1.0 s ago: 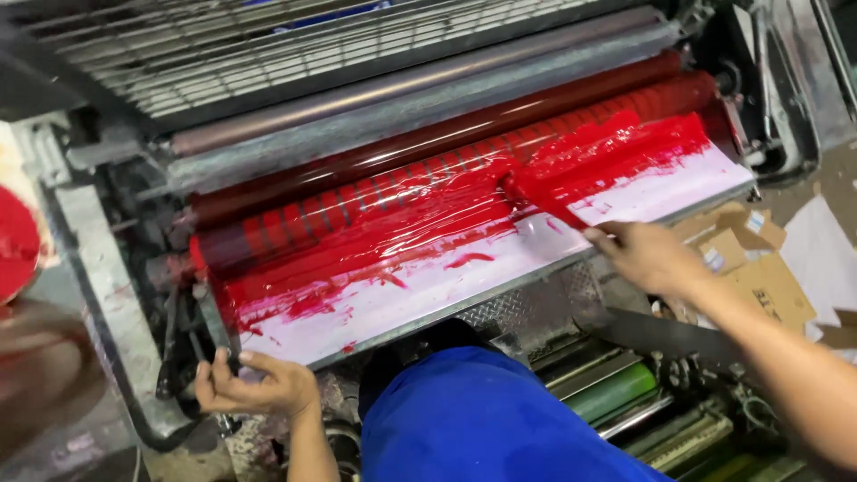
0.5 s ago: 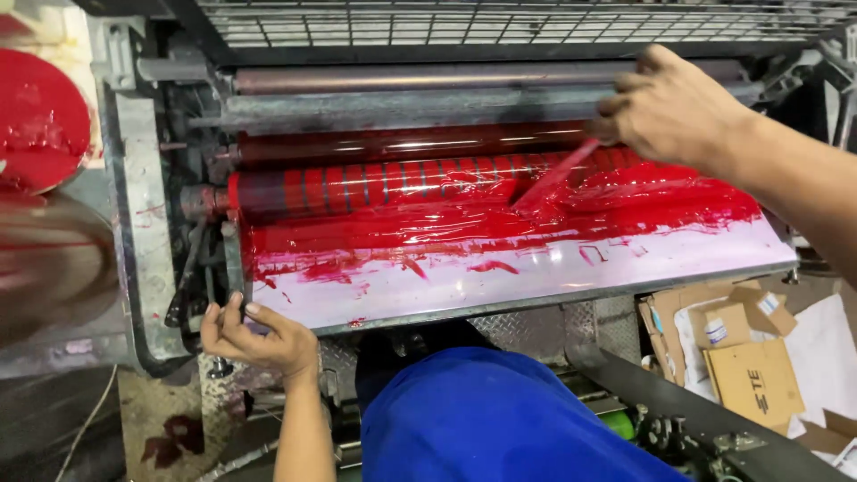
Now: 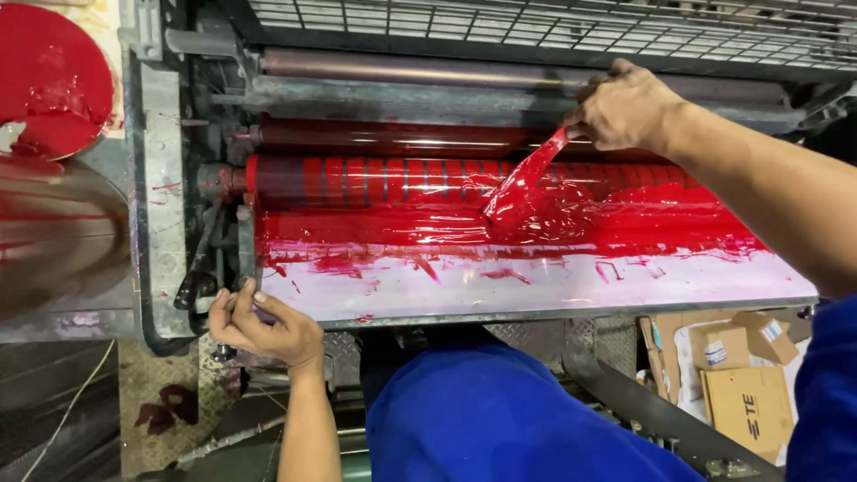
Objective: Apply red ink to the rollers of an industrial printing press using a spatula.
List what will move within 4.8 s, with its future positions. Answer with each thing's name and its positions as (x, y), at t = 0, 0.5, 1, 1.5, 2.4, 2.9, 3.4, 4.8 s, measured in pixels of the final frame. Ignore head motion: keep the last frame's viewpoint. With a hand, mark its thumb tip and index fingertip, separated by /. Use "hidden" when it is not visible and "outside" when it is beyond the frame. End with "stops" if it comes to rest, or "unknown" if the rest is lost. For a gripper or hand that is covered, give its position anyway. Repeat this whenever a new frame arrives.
red ink spatula: (532, 174) (570, 163) (443, 187) (395, 178) (406, 162) (389, 144) (338, 148) outside
left hand: (254, 295)/(251, 285) (255, 292)/(252, 280) (256, 294)/(252, 280) (256, 292)/(252, 281) (255, 294)/(251, 280) (253, 294)/(247, 280) (260, 293)/(245, 284) (105, 275)/outside
right hand: (590, 134)/(568, 130) (640, 148)/(633, 126) (505, 172)/(480, 148) (460, 149)/(422, 133) (483, 154)/(459, 127) (453, 141)/(432, 113) (421, 169)/(410, 197) (116, 220)/(143, 232)

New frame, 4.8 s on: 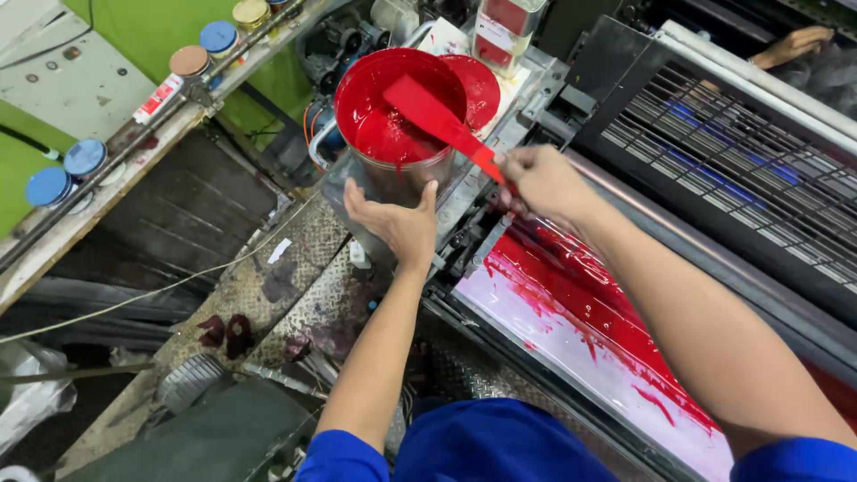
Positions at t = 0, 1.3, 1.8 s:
red ink spatula: (445, 126) (388, 87) (388, 98)
left hand: (435, 183)/(345, 180) (370, 290)/(309, 281) (383, 326)/(386, 315)
right hand: (512, 162)/(504, 177) (351, 140)/(337, 145) (335, 290)/(329, 268)

